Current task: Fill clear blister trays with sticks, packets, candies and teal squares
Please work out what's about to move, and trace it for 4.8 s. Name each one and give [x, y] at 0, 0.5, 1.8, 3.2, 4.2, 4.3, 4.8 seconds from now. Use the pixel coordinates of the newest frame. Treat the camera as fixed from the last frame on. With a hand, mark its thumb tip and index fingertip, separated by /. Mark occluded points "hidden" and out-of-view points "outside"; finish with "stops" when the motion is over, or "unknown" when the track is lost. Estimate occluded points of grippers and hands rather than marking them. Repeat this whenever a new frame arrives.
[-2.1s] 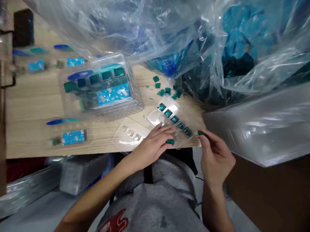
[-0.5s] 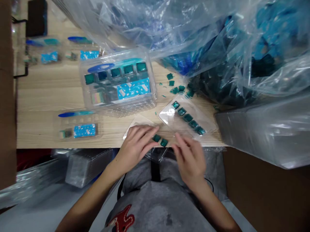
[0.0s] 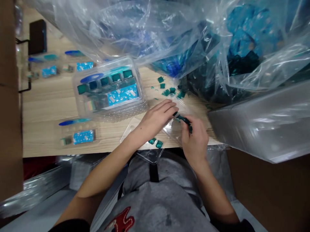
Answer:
teal square: hidden [173, 113] [175, 108] [118, 132] [129, 132] [130, 132] [125, 132]
teal square: [190, 129] [195, 117] [194, 118] [139, 135] [143, 137] stops
teal square: hidden hidden hidden hidden [156, 103] [157, 102] [107, 126]
clear five-pocket insert tray: [180, 121] [179, 122] [174, 119] stops
left hand: [175, 117]/[179, 110] [174, 115]/[179, 112] [172, 109]/[179, 104] [127, 135]/[127, 129] [136, 140]/[138, 134] [135, 139]/[138, 134] [119, 138]/[122, 132]
right hand: [183, 121]/[180, 116] [192, 120]/[194, 111] [191, 122]/[192, 112] [138, 140]/[137, 136] [165, 106]/[167, 102] [166, 106]/[168, 102] [140, 130]/[135, 122]

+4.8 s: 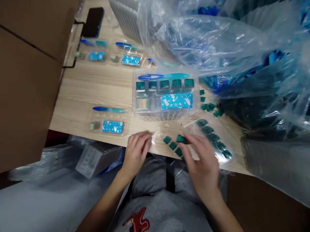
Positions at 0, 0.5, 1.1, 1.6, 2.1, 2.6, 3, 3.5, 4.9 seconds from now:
teal square: [179, 152] [172, 154] [161, 158] [169, 162] [155, 167] [116, 141] [106, 115] [105, 117] hidden
teal square: hidden hidden [170, 166] [180, 180] [166, 171] [127, 143] [116, 116] [114, 118] hidden
teal square: [167, 140] [153, 143] [129, 150] [142, 148] [115, 166] [87, 140] [86, 113] [88, 115] hidden
teal square: [173, 146] [164, 148] [148, 153] [157, 153] [141, 165] [105, 141] [97, 114] [96, 116] hidden
teal square: [182, 139] [152, 134] [107, 145] [121, 149] [85, 169] [70, 141] [75, 112] [79, 114] hidden
clear five-pocket insert tray: [170, 150] [162, 140] [149, 156] [159, 152] [147, 158] [116, 141] [106, 115] [108, 117] [108, 117]
clear five-pocket insert tray: [212, 139] [212, 139] [212, 139] [212, 139] [212, 139] [212, 139] [212, 139] [212, 139] [215, 145]
left hand: [149, 141]/[154, 136] [149, 137]/[152, 137] [109, 148]/[108, 143] [182, 213]/[186, 192] [95, 171]/[96, 151] [87, 142]/[90, 134] [84, 115]/[87, 112] [136, 130]/[139, 120] [197, 181]/[173, 184]
right hand: [183, 142]/[181, 133] [156, 138]/[156, 133] [177, 161]/[179, 143] [192, 186]/[195, 163] [176, 160]/[175, 145] [132, 142]/[136, 133] [119, 119]/[121, 102] [127, 153]/[113, 140] [246, 183]/[258, 168]

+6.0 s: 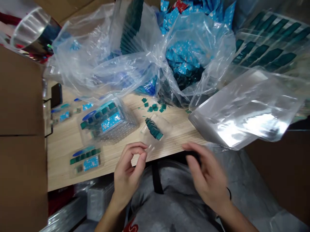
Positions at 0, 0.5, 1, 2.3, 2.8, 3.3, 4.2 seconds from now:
clear insert tray with teal squares: [155, 131] [152, 141] [120, 135] hidden hidden hidden [116, 157]
clear insert tray with teal squares: hidden hidden [166, 134] [139, 138] stops
blister tray with stick, packet and candy: [61, 113] [61, 113] [61, 113] [63, 113] [53, 151] [119, 159] [68, 162]
left hand: [143, 153]/[146, 156] [136, 161]/[140, 164] [87, 159]/[94, 162] [63, 119]/[58, 117] [45, 167]/[56, 161] [118, 175]/[124, 168] [106, 185]/[103, 179]
right hand: [191, 159]/[190, 144] [158, 154]/[167, 130] [177, 145]/[187, 127] unknown

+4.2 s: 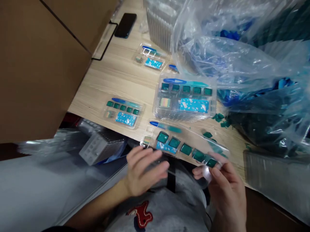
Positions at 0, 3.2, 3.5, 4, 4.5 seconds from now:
clear insert tray with teal squares: [186, 150] [121, 107] stops
clear insert tray with teal squares: [213, 144] [225, 159] [231, 169] [218, 173] [199, 178]
blister tray with stick, packet and candy: [150, 58] [159, 150] [173, 143] [119, 113] [119, 113]
left hand: [162, 169]/[168, 163] [144, 164]/[142, 162] [160, 152]/[160, 148] outside unknown
right hand: [213, 165]/[209, 154] [242, 185]/[239, 179] [246, 194]/[244, 188] [244, 211]/[228, 192] [207, 168]/[208, 159]

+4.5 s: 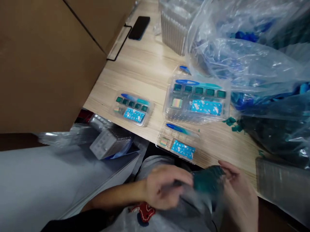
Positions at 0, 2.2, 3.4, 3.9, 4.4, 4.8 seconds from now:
clear insert tray with teal squares: [207, 182] [130, 106] stops
blister tray with stick, packet and candy: [184, 71] [173, 68] [196, 150] stops
right hand: [216, 172]/[218, 163] [183, 160]/[179, 147] [222, 162]/[217, 149] [229, 181]/[227, 169] [231, 179]/[223, 165] [262, 188]/[246, 173]

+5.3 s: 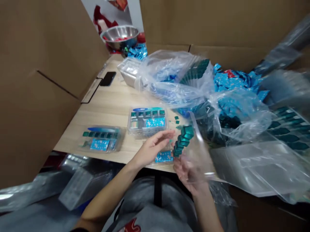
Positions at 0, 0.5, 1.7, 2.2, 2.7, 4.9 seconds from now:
clear insert tray with teal squares: [186, 142] [155, 148] [129, 108] [133, 114] [134, 110] hidden
blister tray with stick, packet and candy: [162, 155] [158, 152] [138, 114] [136, 119] [135, 116] hidden
stack of filled blister trays: [148, 121] [148, 121] [148, 121] [142, 125] [136, 119] [141, 114]
left hand: [169, 139]/[172, 133] [142, 161]/[142, 150] [123, 117]/[128, 116] [125, 117]/[135, 113] [81, 128]/[79, 125] [106, 114]/[125, 110]
right hand: [182, 154]/[176, 151] [174, 152]/[178, 143] [160, 103]/[161, 103] unknown

